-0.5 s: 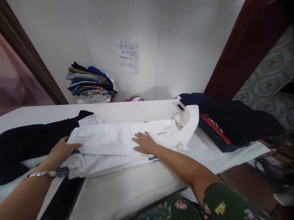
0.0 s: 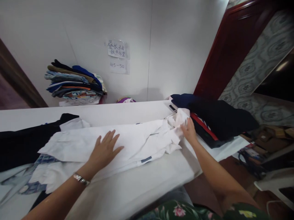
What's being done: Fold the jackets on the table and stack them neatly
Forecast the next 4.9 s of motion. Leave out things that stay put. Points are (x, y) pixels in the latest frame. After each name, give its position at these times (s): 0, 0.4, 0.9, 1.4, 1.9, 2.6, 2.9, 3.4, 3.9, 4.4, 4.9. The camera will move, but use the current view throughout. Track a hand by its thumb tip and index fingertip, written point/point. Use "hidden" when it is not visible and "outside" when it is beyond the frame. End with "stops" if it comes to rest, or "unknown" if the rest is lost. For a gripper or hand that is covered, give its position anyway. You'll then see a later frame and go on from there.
white hooded jacket with denim trim: (122, 147) (123, 146) (124, 145) (122, 148) (122, 147) (127, 144) (130, 142) (127, 143) (124, 145) (125, 144) (122, 149)
left hand: (119, 146)/(117, 136) (125, 150)/(124, 140) (125, 149)/(124, 140) (126, 149)/(124, 140) (144, 133)/(137, 133) (143, 129)/(140, 131) (137, 111)/(139, 110) (128, 129)/(131, 127) (131, 135)/(129, 140) (152, 145)/(148, 155) (125, 134)/(122, 138)

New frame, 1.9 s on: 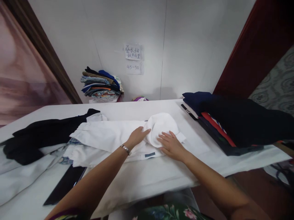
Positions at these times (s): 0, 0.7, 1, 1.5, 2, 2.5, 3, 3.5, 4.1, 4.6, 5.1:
white hooded jacket with denim trim: (129, 140) (133, 137) (135, 136) (132, 137) (131, 138) (131, 137) (130, 141) (129, 140) (130, 140) (130, 140) (154, 141)
left hand: (150, 129)/(145, 129) (149, 125)/(145, 127) (143, 108)/(145, 107) (134, 124)/(138, 122) (137, 130)/(136, 134) (153, 140)/(149, 149) (133, 129)/(131, 132) (131, 128)/(130, 131) (147, 135)/(145, 129) (147, 135)/(145, 128) (167, 139)/(165, 131)
right hand: (161, 148)/(155, 141) (180, 141)/(178, 133) (182, 143)/(179, 144) (176, 141)/(172, 133) (171, 125)/(168, 122) (165, 119)/(164, 121) (164, 118)/(163, 118) (155, 141)/(153, 133) (161, 139)/(158, 134) (169, 129)/(167, 131) (200, 128)/(199, 128)

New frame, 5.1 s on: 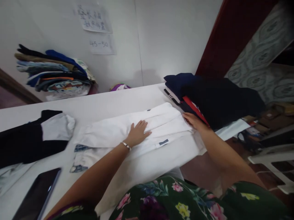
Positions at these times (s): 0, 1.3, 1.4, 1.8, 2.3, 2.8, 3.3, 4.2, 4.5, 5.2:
white hooded jacket with denim trim: (137, 136) (133, 132) (132, 132) (130, 134) (130, 135) (130, 136) (131, 135) stops
left hand: (149, 132)/(148, 123) (145, 133)/(150, 131) (144, 133)/(149, 130) (144, 138)/(150, 135) (146, 130)/(146, 128) (139, 119)/(136, 118) (151, 126)/(149, 118) stops
right hand: (182, 114)/(181, 114) (185, 135)/(181, 136) (186, 135)/(182, 137) (171, 113)/(168, 107) (160, 116)/(161, 110) (158, 117)/(159, 110) (157, 117)/(158, 111) (186, 132)/(184, 133) (185, 135)/(182, 135) (183, 128)/(182, 130)

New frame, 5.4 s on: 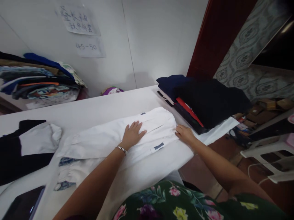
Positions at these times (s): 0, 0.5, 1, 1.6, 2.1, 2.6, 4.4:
white hooded jacket with denim trim: (126, 141) (125, 143) (126, 142) (138, 139) (136, 140) (134, 141) (152, 131)
left hand: (144, 131)/(142, 124) (143, 133)/(141, 125) (143, 133)/(141, 126) (143, 137)/(139, 129) (80, 151)/(66, 147) (69, 148)/(79, 151) (171, 112)/(167, 112)
right hand: (177, 132)/(177, 133) (180, 133)/(178, 127) (158, 125)/(157, 118) (144, 128)/(144, 122) (142, 128)/(141, 123) (129, 142)/(128, 133) (161, 158)/(155, 159)

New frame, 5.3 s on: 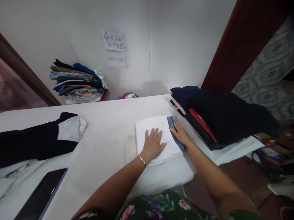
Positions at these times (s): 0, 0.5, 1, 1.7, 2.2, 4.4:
white hooded jacket with denim trim: (160, 138) (160, 139) (151, 138) (143, 141) (145, 141) (140, 137)
left hand: (166, 143)/(162, 132) (155, 137)/(152, 129) (136, 128)/(130, 123) (159, 150)/(158, 137) (159, 151)/(157, 138) (124, 137)/(117, 135)
right hand: (171, 129)/(173, 122) (176, 125)/(177, 122) (170, 127)/(169, 123) (148, 127)/(150, 119) (155, 124)/(155, 122) unknown

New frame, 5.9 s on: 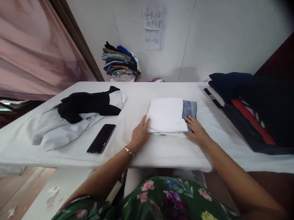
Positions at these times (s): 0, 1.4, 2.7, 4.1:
left hand: (147, 131)/(149, 119) (163, 125)/(162, 113) (161, 123)/(162, 114) (155, 116)/(153, 115)
right hand: (185, 131)/(181, 122) (170, 110)/(171, 102) (193, 118)/(188, 118) (195, 115)/(197, 111)

